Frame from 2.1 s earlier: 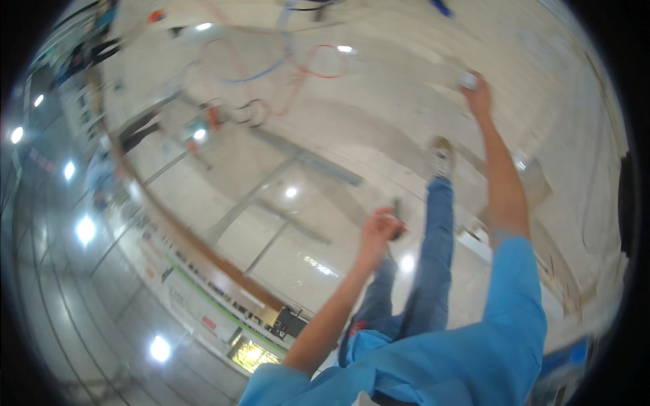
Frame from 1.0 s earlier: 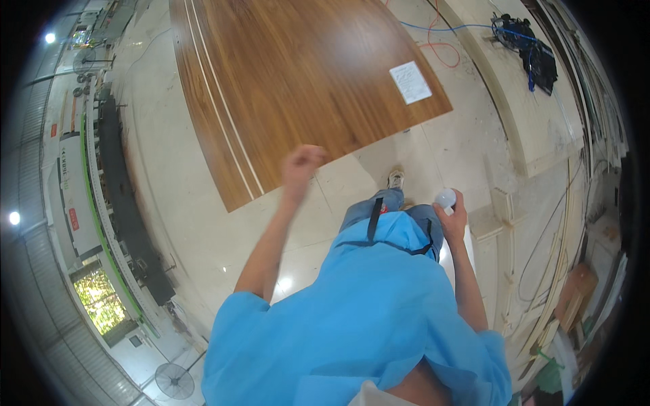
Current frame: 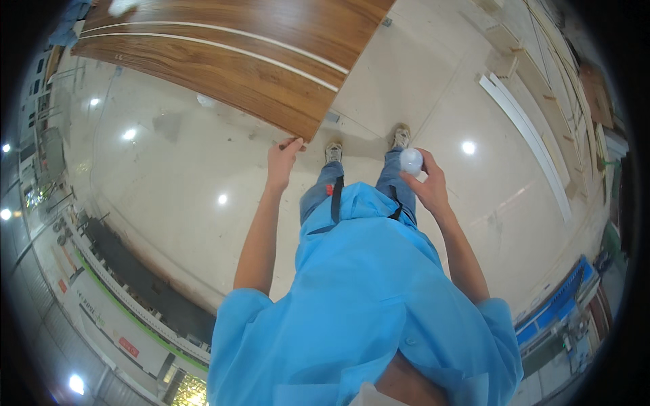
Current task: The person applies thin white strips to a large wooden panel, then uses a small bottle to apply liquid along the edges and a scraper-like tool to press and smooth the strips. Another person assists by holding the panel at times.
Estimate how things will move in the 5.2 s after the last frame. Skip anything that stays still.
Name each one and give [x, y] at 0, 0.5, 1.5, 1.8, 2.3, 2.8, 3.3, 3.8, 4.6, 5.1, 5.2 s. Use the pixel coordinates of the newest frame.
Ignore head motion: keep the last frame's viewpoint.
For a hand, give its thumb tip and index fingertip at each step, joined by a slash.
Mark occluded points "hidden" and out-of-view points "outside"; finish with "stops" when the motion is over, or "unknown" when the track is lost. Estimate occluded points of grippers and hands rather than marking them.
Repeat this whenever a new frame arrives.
small white glue bottle: [410, 161] [355, 184] [343, 174] [343, 170] [347, 168] [347, 165] [340, 161] [338, 160] [342, 163] [349, 164] [349, 164]
flat metal scraper blade: [286, 145] [289, 133] [290, 128] [291, 127] [297, 135] [294, 138] stops
right hand: [402, 173]/[412, 151] [347, 197]/[361, 172] [336, 185]/[350, 167] [336, 183]/[351, 165] [339, 181]/[354, 163] [343, 179]/[354, 160] [339, 175]/[347, 155] [337, 173]/[347, 157] [341, 174]/[349, 160] [351, 177]/[355, 160] [352, 178]/[356, 160]

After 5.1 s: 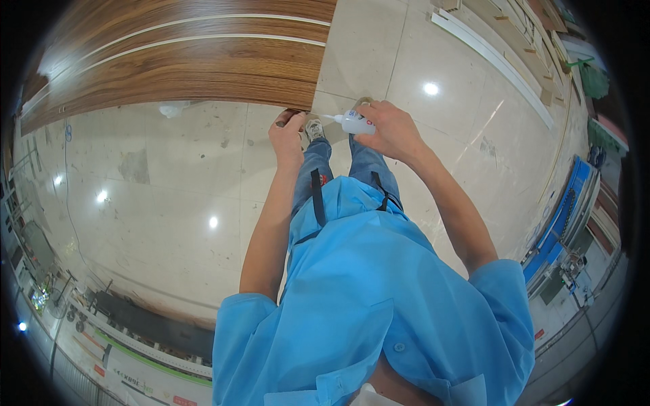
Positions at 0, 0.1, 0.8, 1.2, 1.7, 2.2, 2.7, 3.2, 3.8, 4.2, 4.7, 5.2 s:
small white glue bottle: [356, 123] [357, 123] [383, 127] [382, 126] [386, 116] [390, 111] [393, 85] outside outside outside outside hidden
flat metal scraper blade: [284, 120] [285, 119] [306, 141] [314, 140] [325, 139] [327, 129] [349, 131] [377, 44] outside outside outside outside
left hand: [302, 113]/[303, 110] [301, 114]/[303, 110] [297, 117]/[303, 120] [294, 111]/[307, 116] [298, 108]/[318, 116] [298, 102]/[315, 108] [316, 110]/[343, 115] [359, 24]/[372, 28] outside outside outside outside
right hand: [364, 136]/[361, 117] [365, 136]/[362, 117] [384, 142]/[387, 114] [384, 140]/[389, 113] [388, 127]/[392, 102] [396, 120]/[403, 95] [414, 80]/[416, 58] outside outside outside outside outside

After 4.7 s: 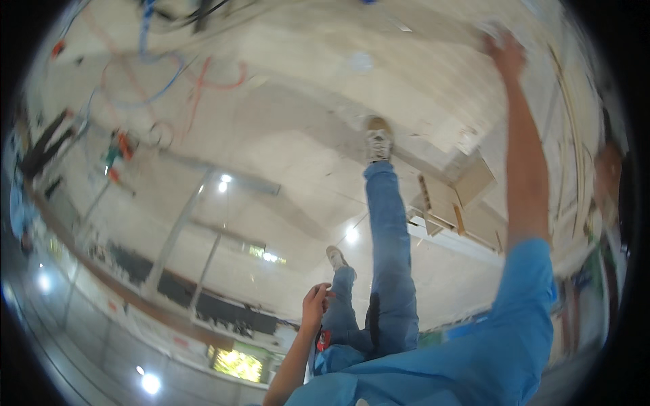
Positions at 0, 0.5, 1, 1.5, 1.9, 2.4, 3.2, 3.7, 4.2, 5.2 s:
flat metal scraper blade: [325, 302] [322, 317] [298, 357] [326, 341] [339, 332] [299, 341] [261, 328] [280, 344] [262, 353] [232, 343]
white cloth rag: [498, 35] [364, 275] [271, 391] [215, 350] [255, 359] [242, 342] [301, 363] [287, 384] outside hidden
left hand: [323, 285]/[330, 285] [326, 318]/[327, 307] [283, 352]/[281, 350] [302, 337]/[304, 332] [332, 329]/[334, 327] [291, 340]/[292, 335] [255, 328]/[255, 324] [282, 346]/[280, 341] [262, 353]/[258, 348] [225, 340]/[223, 338]
right hand: [486, 37]/[505, 30] [381, 246]/[379, 233] [290, 362]/[277, 360] [210, 323]/[204, 323] [265, 332]/[265, 333] [243, 317]/[242, 314] [312, 331]/[314, 322] [295, 366]/[298, 367] [265, 357]/[259, 353] [241, 344]/[243, 343]

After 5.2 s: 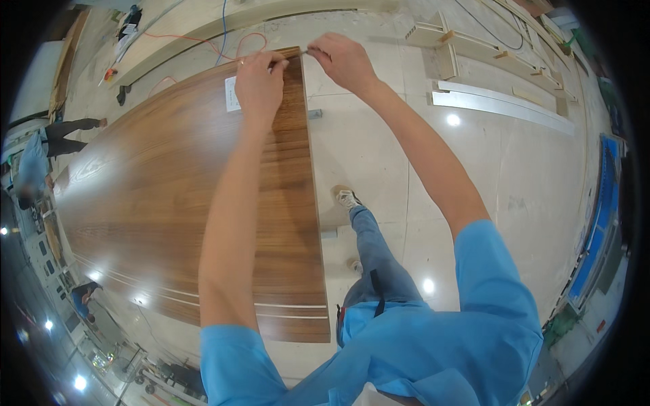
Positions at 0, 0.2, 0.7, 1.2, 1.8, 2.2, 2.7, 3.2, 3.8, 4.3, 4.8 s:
flat metal scraper blade: [295, 56] [296, 54] [308, 172] [321, 294] [329, 327] [315, 129] [305, 41] hidden hidden hidden hidden
left hand: [284, 69]/[280, 69] [283, 62]/[279, 61] [293, 180]/[293, 177] [311, 298]/[311, 299] [321, 331]/[322, 331] [245, 248]/[224, 236] [228, 242]/[205, 229] [227, 242]/[205, 229] [228, 241]/[206, 229] [227, 234]/[206, 222] [251, 278]/[236, 263]
right hand: [311, 57]/[312, 54] [311, 52]/[312, 49] [325, 171]/[324, 168] [337, 291]/[333, 290] [342, 326]/[340, 324] [316, 144]/[321, 143] [302, 46]/[302, 40] [323, 192]/[308, 182] [327, 211]/[309, 200] [321, 187]/[310, 177] [328, 244]/[320, 238]

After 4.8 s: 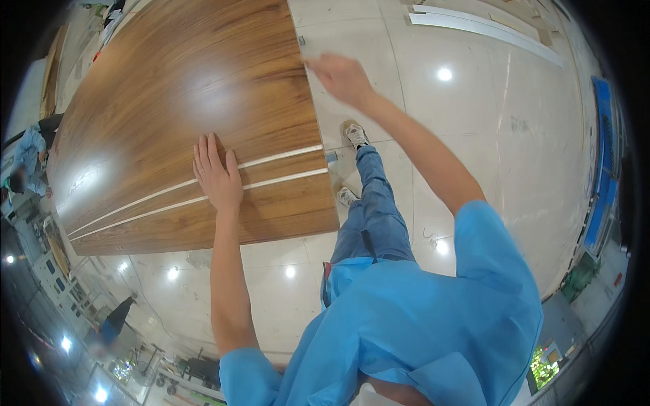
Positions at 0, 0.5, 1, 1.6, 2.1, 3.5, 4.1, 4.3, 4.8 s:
flat metal scraper blade: hidden hidden [328, 243] [328, 231] hidden [337, 201] [338, 222] [344, 247] [371, 233]
left hand: [230, 152]/[212, 135] [229, 146]/[212, 129] [227, 148]/[208, 131] [225, 149]/[207, 132] [225, 151]/[207, 135] [324, 210]/[327, 212] [317, 231]/[320, 232] [327, 239]/[326, 236] [359, 228]/[363, 225]
right hand: [317, 80]/[305, 72] [337, 162]/[321, 153] [345, 226]/[327, 223] [345, 212]/[328, 208] [312, 104]/[301, 92] [336, 200]/[339, 204] [342, 226]/[338, 219] [343, 251]/[341, 242] [370, 242]/[373, 240]

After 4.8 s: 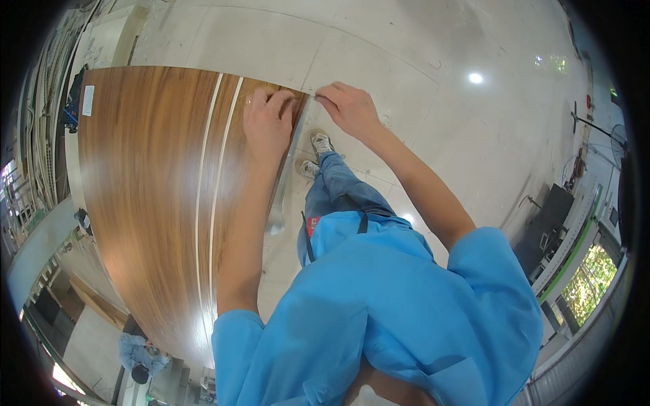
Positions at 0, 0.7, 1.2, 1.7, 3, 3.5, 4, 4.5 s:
flat metal scraper blade: [308, 95] [288, 141] [260, 227] [266, 193] [241, 299] [236, 333] [236, 347] [233, 357]
left hand: [292, 103]/[290, 99] [272, 145]/[275, 141] [248, 229]/[249, 228] [250, 201]/[250, 199] [232, 303]/[232, 302] [231, 334]/[230, 334] [231, 347]/[230, 348] [230, 357]/[230, 358]
right hand: [321, 101]/[322, 98] [303, 145]/[302, 141] [276, 232]/[272, 229] [282, 198]/[278, 193] [251, 299]/[251, 299] [244, 333]/[244, 334] [243, 347]/[242, 348] [240, 357]/[239, 358]

